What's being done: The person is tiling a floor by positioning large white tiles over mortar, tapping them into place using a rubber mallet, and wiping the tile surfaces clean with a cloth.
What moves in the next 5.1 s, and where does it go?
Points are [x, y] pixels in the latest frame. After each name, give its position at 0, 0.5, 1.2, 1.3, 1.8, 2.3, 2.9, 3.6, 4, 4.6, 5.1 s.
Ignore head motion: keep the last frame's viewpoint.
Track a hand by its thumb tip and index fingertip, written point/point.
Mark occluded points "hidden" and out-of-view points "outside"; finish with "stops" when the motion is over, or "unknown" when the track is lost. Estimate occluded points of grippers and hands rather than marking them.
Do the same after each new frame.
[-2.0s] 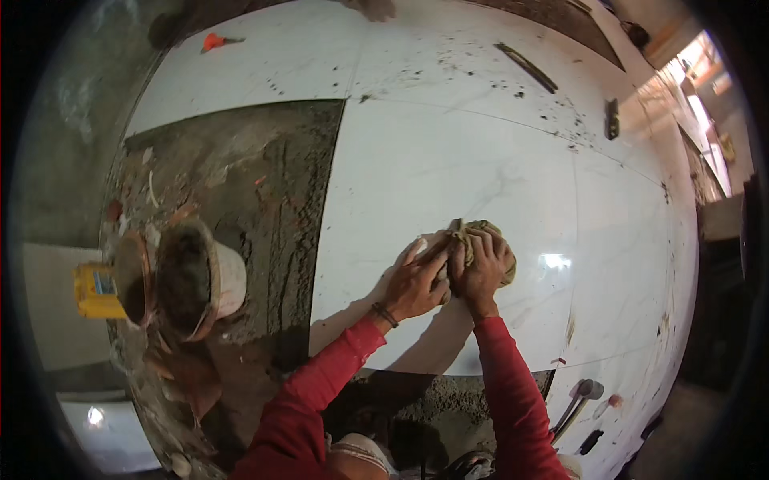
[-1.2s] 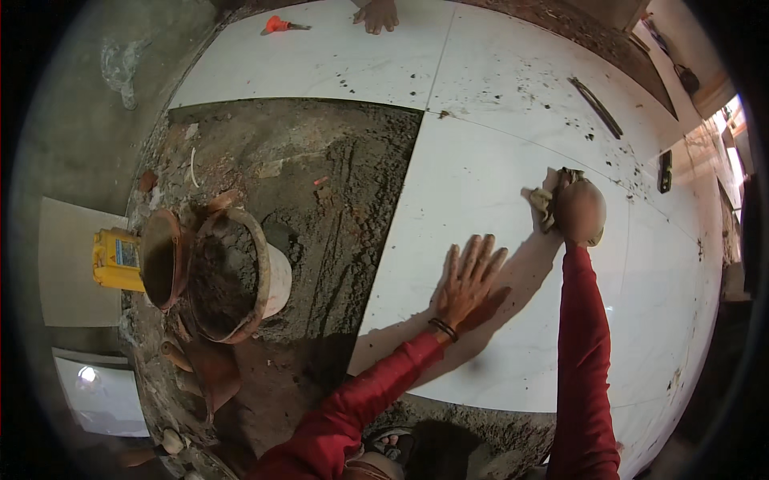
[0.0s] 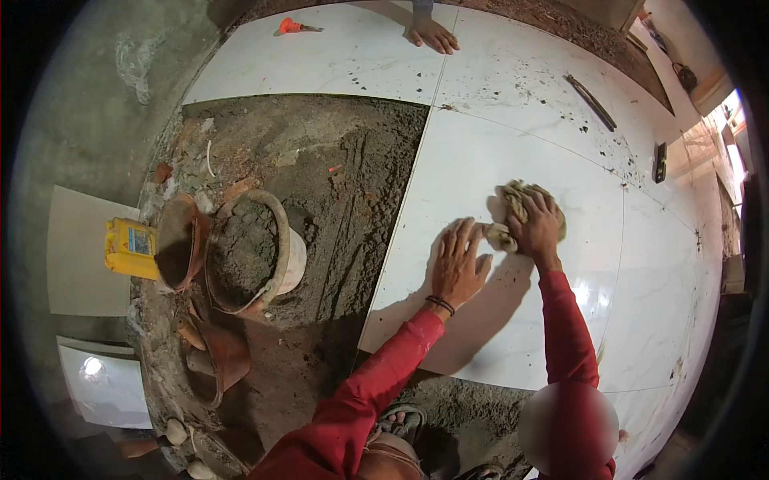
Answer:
crumpled olive cloth: [521, 214] [519, 310] [428, 261] [431, 285] [577, 284] [408, 220] [378, 358] [581, 279] [598, 304] [596, 362] [605, 311]
left hand: [485, 257]/[475, 223] [481, 289]/[485, 256] [503, 325]/[493, 324] [501, 330]/[490, 330] [518, 379]/[510, 370] [532, 386]/[531, 380] outside/[547, 466] [540, 426]/[531, 409] [551, 376]/[562, 357] [543, 382]/[553, 363] [580, 366]/[566, 354]
right hand: [505, 218]/[512, 193] [513, 312]/[524, 290] [426, 260]/[437, 235] [415, 290]/[418, 267] [575, 274]/[593, 267] [412, 203]/[427, 174] [359, 357]/[367, 328] [569, 276]/[590, 264] [595, 298]/[616, 291] [583, 364]/[601, 347] [592, 313]/[600, 296]

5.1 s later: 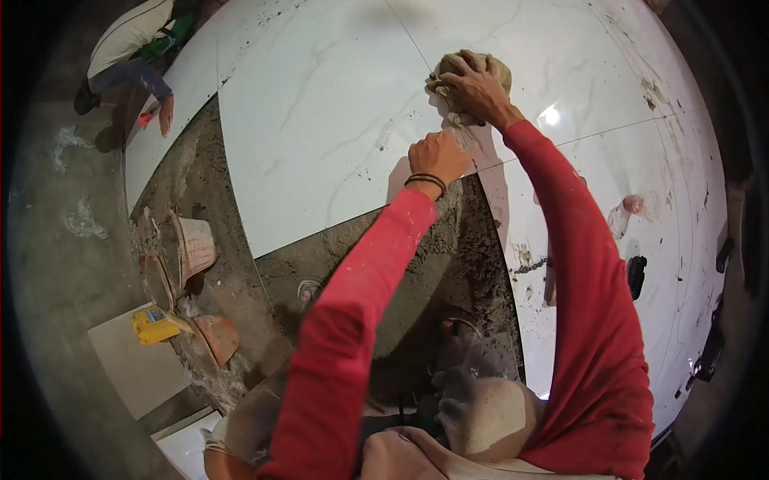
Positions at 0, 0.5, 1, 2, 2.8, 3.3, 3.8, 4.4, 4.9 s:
crumpled olive cloth: [466, 84] [489, 108] [512, 148] [369, 147] [363, 157] [244, 206] [458, 50] [248, 236] [427, 97]
left hand: [471, 149]/[448, 149] [468, 159]/[458, 163] [463, 155]/[452, 156] [352, 292]/[354, 267] [260, 453]/[260, 435] [271, 429]/[277, 419] [256, 388]/[264, 383] [268, 411]/[275, 403] [280, 431]/[286, 422]
right hand: [454, 96]/[441, 75] [488, 136]/[460, 121] [508, 183]/[486, 170] [344, 163]/[343, 148] [359, 159]/[363, 139] [258, 202]/[258, 182] [447, 44]/[464, 31] [250, 237]/[248, 228] [415, 85]/[426, 69]

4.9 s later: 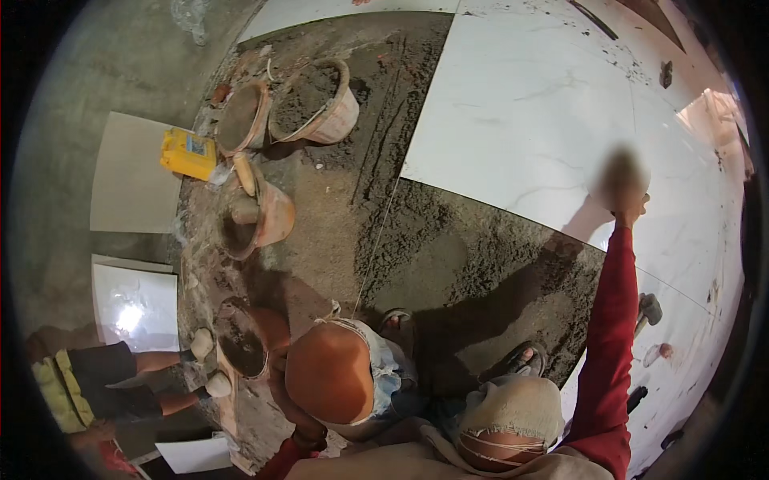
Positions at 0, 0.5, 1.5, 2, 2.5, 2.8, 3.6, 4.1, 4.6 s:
crumpled olive cloth: [622, 182] [384, 169] [653, 298] [661, 298] [668, 298] stops
rubber mallet with wooden handle: [644, 317] [644, 317] [644, 317] [644, 317] [644, 317] [628, 333] [600, 234] [525, 155] [564, 132]
left hand: [292, 369]/[299, 359] [290, 365]/[296, 355] [359, 314]/[353, 311] [331, 319]/[324, 321] [378, 278]/[372, 277] [381, 295]/[373, 301] [511, 200]/[495, 168] [501, 189]/[488, 147] [496, 186]/[486, 140]
right hand: [614, 165]/[624, 160] [385, 155]/[386, 151] [645, 310]/[653, 303] unknown

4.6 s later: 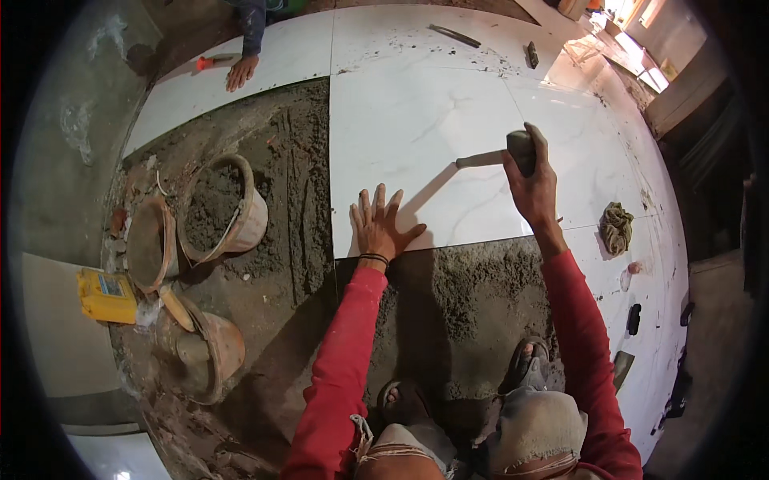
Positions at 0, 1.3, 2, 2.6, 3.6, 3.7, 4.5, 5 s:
rubber mallet with wooden handle: [500, 156] [431, 86] [499, 130] [540, 157] [529, 95] [523, 89] [460, 180] [457, 186]
left hand: [422, 228]/[397, 190] [420, 208]/[395, 169] [400, 208]/[381, 169] [408, 204]/[382, 169] [442, 172]/[406, 137] [439, 171]/[403, 136] [432, 149]/[421, 146] [428, 156]/[421, 149]
right hand: [507, 155]/[529, 123] [427, 81]/[438, 47] [471, 137]/[491, 99] [506, 161]/[526, 123] [541, 78]/[551, 58] [532, 85]/[545, 62] [502, 139]/[524, 129] [476, 91]/[494, 81]

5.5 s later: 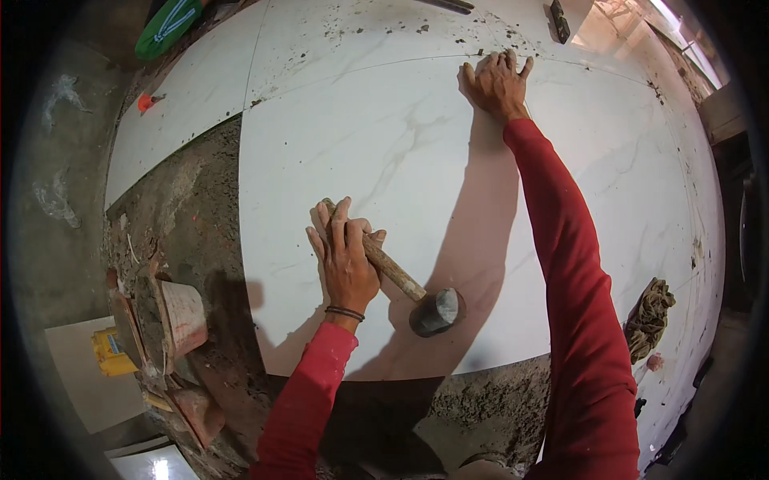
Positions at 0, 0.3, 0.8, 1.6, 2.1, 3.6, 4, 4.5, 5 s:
rubber mallet with wooden handle: [412, 289] [409, 286] [399, 276] [386, 324] [465, 377] [616, 326] [600, 228] [571, 154] [453, 186]
left hand: [378, 235]/[364, 229] [373, 232]/[362, 227] [370, 227]/[358, 223] [369, 286]/[354, 280] [442, 333]/[425, 328] [480, 344]/[472, 296] [458, 356]/[449, 298] [454, 355]/[443, 299] [416, 356]/[393, 291]
right hand: [468, 68]/[496, 54] [469, 69]/[497, 56] [484, 122]/[511, 98] [546, 331]/[582, 255] [563, 339]/[586, 284] [625, 309]/[659, 252] [627, 197]/[660, 144] [532, 184]/[554, 156] [460, 214]/[475, 214]

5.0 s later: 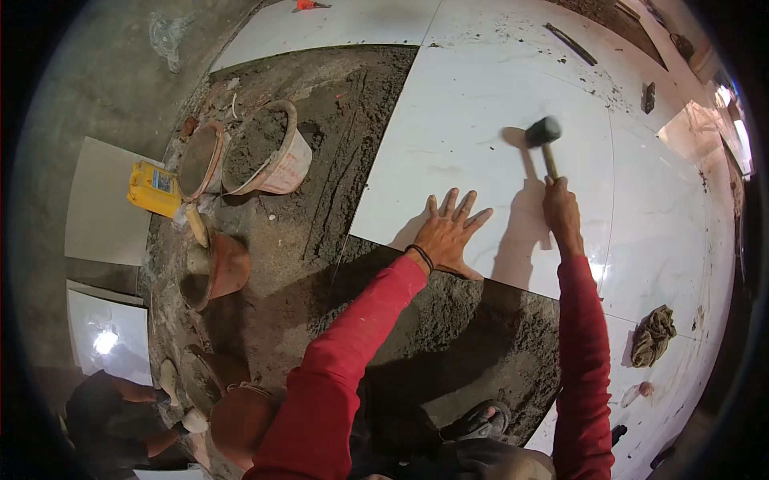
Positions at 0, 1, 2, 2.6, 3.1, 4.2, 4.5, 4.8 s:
rubber mallet with wooden handle: [548, 154] [482, 98] [498, 100] [513, 88] [499, 109] [527, 146] [529, 151] [525, 161]
left hand: [473, 278]/[483, 210] [472, 279]/[484, 209] [485, 217]/[458, 166] [493, 207]/[465, 144] [496, 208]/[469, 142] [496, 203]/[469, 140] [487, 204]/[461, 140] [483, 203]/[463, 137]
right hand: [547, 172]/[555, 180] [483, 115]/[495, 123] [504, 130]/[512, 141] [505, 121]/[514, 131] [500, 124]/[511, 131] [531, 171]/[536, 176] [521, 190]/[532, 200] [517, 203]/[528, 214]

